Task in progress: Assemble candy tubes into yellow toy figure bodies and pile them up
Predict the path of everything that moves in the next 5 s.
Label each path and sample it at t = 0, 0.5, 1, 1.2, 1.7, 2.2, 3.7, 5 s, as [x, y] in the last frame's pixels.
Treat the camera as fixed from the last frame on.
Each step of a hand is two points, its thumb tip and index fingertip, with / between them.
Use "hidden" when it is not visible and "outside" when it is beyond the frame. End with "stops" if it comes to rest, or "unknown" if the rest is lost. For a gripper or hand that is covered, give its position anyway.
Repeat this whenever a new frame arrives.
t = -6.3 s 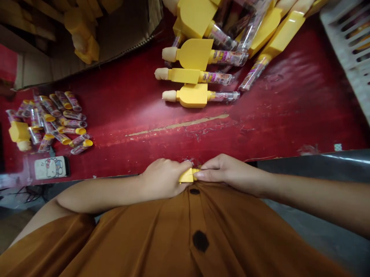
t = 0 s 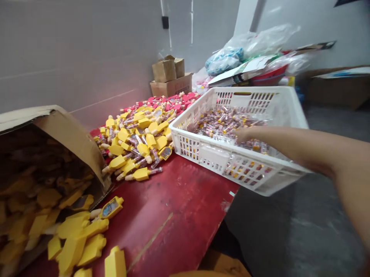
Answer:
yellow toy figure body: hidden [57, 259] [112, 266] outside outside outside [123, 181] hidden
clear candy tube with yellow cap: hidden hidden hidden [151, 246] outside [174, 271] [141, 181] hidden
yellow toy figure body: [115, 263] [115, 263] [115, 263] [115, 263] [115, 263] [115, 263] [115, 263] outside

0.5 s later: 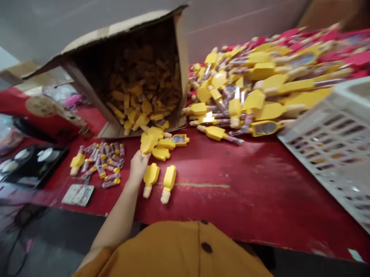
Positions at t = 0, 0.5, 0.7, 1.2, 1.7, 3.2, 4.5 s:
yellow toy figure body: [147, 144] [179, 175] [192, 200] [194, 215] [195, 214] [210, 123] hidden
clear candy tube with yellow cap: hidden hidden [215, 193] [215, 221] [216, 220] [233, 134] hidden
left hand: [151, 154]/[148, 154] [184, 191]/[185, 174] [193, 212]/[200, 198] [202, 233]/[199, 224] [192, 219]/[194, 211] [176, 175]/[169, 157] [173, 174]/[176, 173]

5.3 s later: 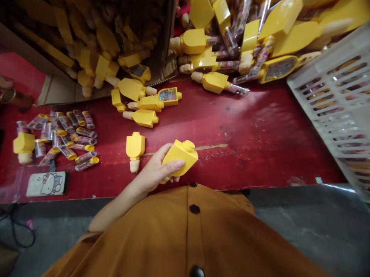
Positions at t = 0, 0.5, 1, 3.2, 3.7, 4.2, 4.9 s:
yellow toy figure body: [180, 158] [193, 179] [193, 177] [187, 127] [196, 120] [194, 163] [191, 179]
clear candy tube with yellow cap: hidden [222, 175] [235, 164] hidden hidden hidden hidden
clear candy tube with yellow cap: hidden hidden hidden hidden hidden [257, 156] [217, 180]
left hand: [186, 161]/[183, 152] [203, 191]/[199, 176] [201, 184]/[196, 174] [117, 136]/[115, 128] [201, 135]/[200, 113] [191, 163]/[201, 154] [200, 194]/[194, 183]

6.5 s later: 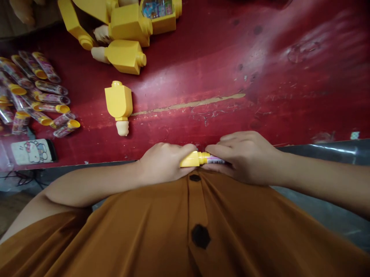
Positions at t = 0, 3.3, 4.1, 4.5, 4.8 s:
yellow toy figure body: [119, 102] [181, 129] [193, 153] [194, 156] [191, 150]
clear candy tube with yellow cap: hidden [287, 89] [224, 156] [223, 158] [214, 151]
left hand: [195, 167]/[190, 155] [188, 148]/[190, 121] [208, 170]/[196, 160] [196, 165]/[188, 155] [194, 156]/[188, 146]
right hand: [207, 165]/[212, 159] [296, 102]/[265, 82] [222, 165]/[217, 154] [206, 152]/[210, 169] [211, 157]/[215, 149]

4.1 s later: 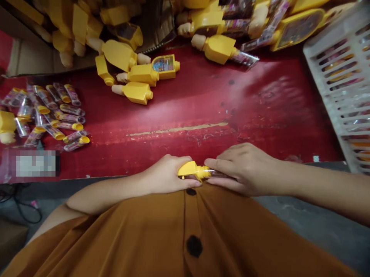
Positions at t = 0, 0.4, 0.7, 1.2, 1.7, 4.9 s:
clear candy tube with yellow cap: [213, 172] [213, 175] [206, 168] [208, 164] [208, 165] hidden
left hand: [200, 185]/[191, 176] [191, 180]/[185, 171] [189, 173]/[184, 164] [191, 170]/[185, 161] [190, 169]/[185, 161] [140, 94]/[132, 88]
right hand: [211, 180]/[208, 171] [199, 169]/[203, 184] [203, 173]/[207, 167] [203, 171]/[206, 164] [201, 168]/[203, 162] unknown

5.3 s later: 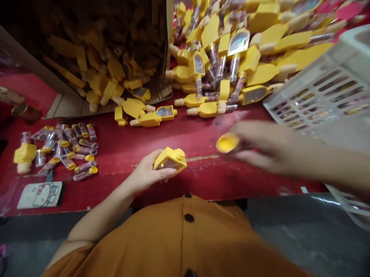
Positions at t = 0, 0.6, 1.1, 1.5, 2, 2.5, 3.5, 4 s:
yellow toy figure body: [169, 160] [182, 205] [181, 193] [186, 198] [188, 186] outside hidden hidden
clear candy tube with yellow cap: [233, 143] [204, 207] [206, 195] [208, 201] [204, 185] [238, 21] hidden hidden
left hand: [176, 169]/[173, 158] [192, 222]/[184, 211] [188, 210]/[179, 198] [181, 202]/[180, 192] [187, 187]/[183, 178] [151, 125]/[147, 115] unknown
right hand: [217, 165]/[217, 159] [203, 214]/[203, 202] [198, 203]/[199, 195] [196, 193]/[199, 207] [195, 187]/[203, 195] [231, 33]/[230, 30] unknown

